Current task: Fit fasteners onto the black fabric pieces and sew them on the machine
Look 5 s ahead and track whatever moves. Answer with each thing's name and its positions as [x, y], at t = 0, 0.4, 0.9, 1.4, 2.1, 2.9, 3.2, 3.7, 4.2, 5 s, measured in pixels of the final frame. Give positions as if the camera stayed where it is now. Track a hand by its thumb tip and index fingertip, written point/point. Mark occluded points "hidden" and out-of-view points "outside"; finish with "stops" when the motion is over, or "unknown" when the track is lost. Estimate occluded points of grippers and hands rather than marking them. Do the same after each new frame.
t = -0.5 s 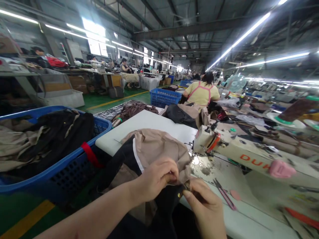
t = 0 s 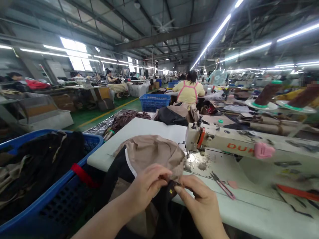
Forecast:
left hand: [164, 178]/[170, 177] [163, 181]/[168, 183] [162, 182]/[167, 185] [165, 187]/[165, 186] [161, 183]/[164, 183] stops
right hand: [176, 185]/[177, 189] [175, 185]/[175, 190] [175, 185]/[174, 188] [175, 185]/[173, 188] [176, 181]/[171, 181] [173, 184]/[171, 185] [175, 182]/[173, 185] [177, 183]/[173, 180] [178, 184]/[173, 186] [180, 183]/[174, 183]

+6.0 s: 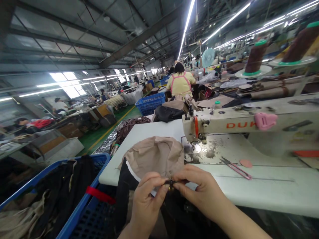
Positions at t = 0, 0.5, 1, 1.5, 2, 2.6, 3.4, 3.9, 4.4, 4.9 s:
black and beige fabric bag: [152, 179] [152, 179] [152, 179] [151, 179] [151, 180] [151, 180] [140, 190] [81, 209] [25, 179] [141, 156]
left hand: [165, 184]/[167, 183] [165, 185]/[167, 186] [165, 186]/[168, 186] [166, 189]/[169, 191] [166, 189]/[169, 191] [164, 186]/[165, 188] [143, 170]/[144, 171] unknown
right hand: [177, 182]/[173, 185] [177, 182]/[173, 184] [177, 183]/[175, 181] [177, 185]/[173, 184] [178, 185]/[172, 185] [176, 183]/[172, 185] [154, 172]/[153, 173] [4, 186]/[15, 182] unknown

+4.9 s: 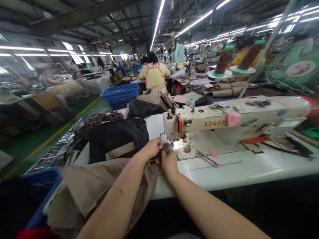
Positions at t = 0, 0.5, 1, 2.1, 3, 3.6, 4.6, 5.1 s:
black and beige fabric bag: [115, 163] [126, 159] [124, 162] [125, 160] [129, 155] stops
left hand: [164, 145]/[161, 146] [169, 147]/[171, 149] [173, 146]/[173, 142] [170, 156]/[173, 152] [169, 153]/[173, 148] [169, 150]/[173, 147] stops
right hand: [158, 149]/[160, 149] [174, 153]/[174, 158] [176, 154]/[176, 151] [177, 154]/[174, 152] [180, 154]/[174, 147] stops

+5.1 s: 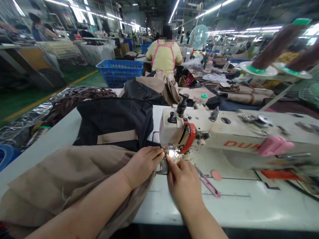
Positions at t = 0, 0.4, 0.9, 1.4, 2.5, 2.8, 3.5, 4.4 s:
orange sewing machine lever: [278, 175] [278, 175] [278, 175] [278, 175] [283, 177] [275, 178] [268, 177] [283, 176]
right hand: [172, 168]/[167, 155] [172, 168]/[167, 155] [176, 170]/[172, 159] [261, 186]/[287, 170] [263, 190]/[278, 171] [263, 189]/[267, 171] [261, 189]/[260, 171] [244, 190]/[253, 174]

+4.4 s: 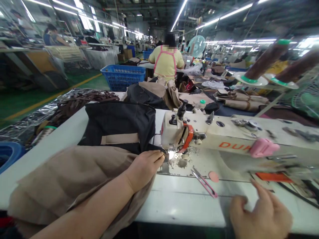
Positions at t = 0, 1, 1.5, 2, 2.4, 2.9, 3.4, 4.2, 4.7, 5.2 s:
orange sewing machine lever: [273, 177] [273, 177] [273, 177] [273, 177] [273, 177] [268, 179] [262, 178] [262, 178] [264, 179] [273, 177]
left hand: [162, 161]/[165, 157] [162, 159]/[165, 156] [162, 158]/[165, 154] [163, 155]/[166, 152] [163, 153]/[165, 151] [163, 152]/[165, 151] [163, 154]/[165, 152] [162, 158]/[165, 155] stops
right hand: [239, 190]/[247, 175] [173, 173]/[167, 158] [173, 172]/[167, 157] [180, 176]/[173, 166] [227, 183]/[219, 175] [258, 188]/[259, 168] [255, 189]/[252, 172] [255, 190]/[253, 172] [255, 190]/[255, 172] [257, 191]/[274, 172]

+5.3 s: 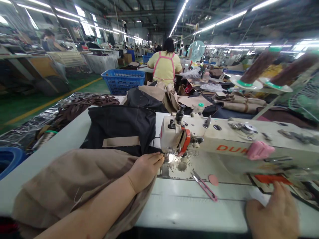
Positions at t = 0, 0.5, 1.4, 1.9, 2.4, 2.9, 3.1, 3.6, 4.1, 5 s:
black and beige fabric bag: [105, 157] [105, 156] [106, 156] [106, 157] [106, 157] [88, 166] [87, 170] [85, 173] [87, 172] [88, 170]

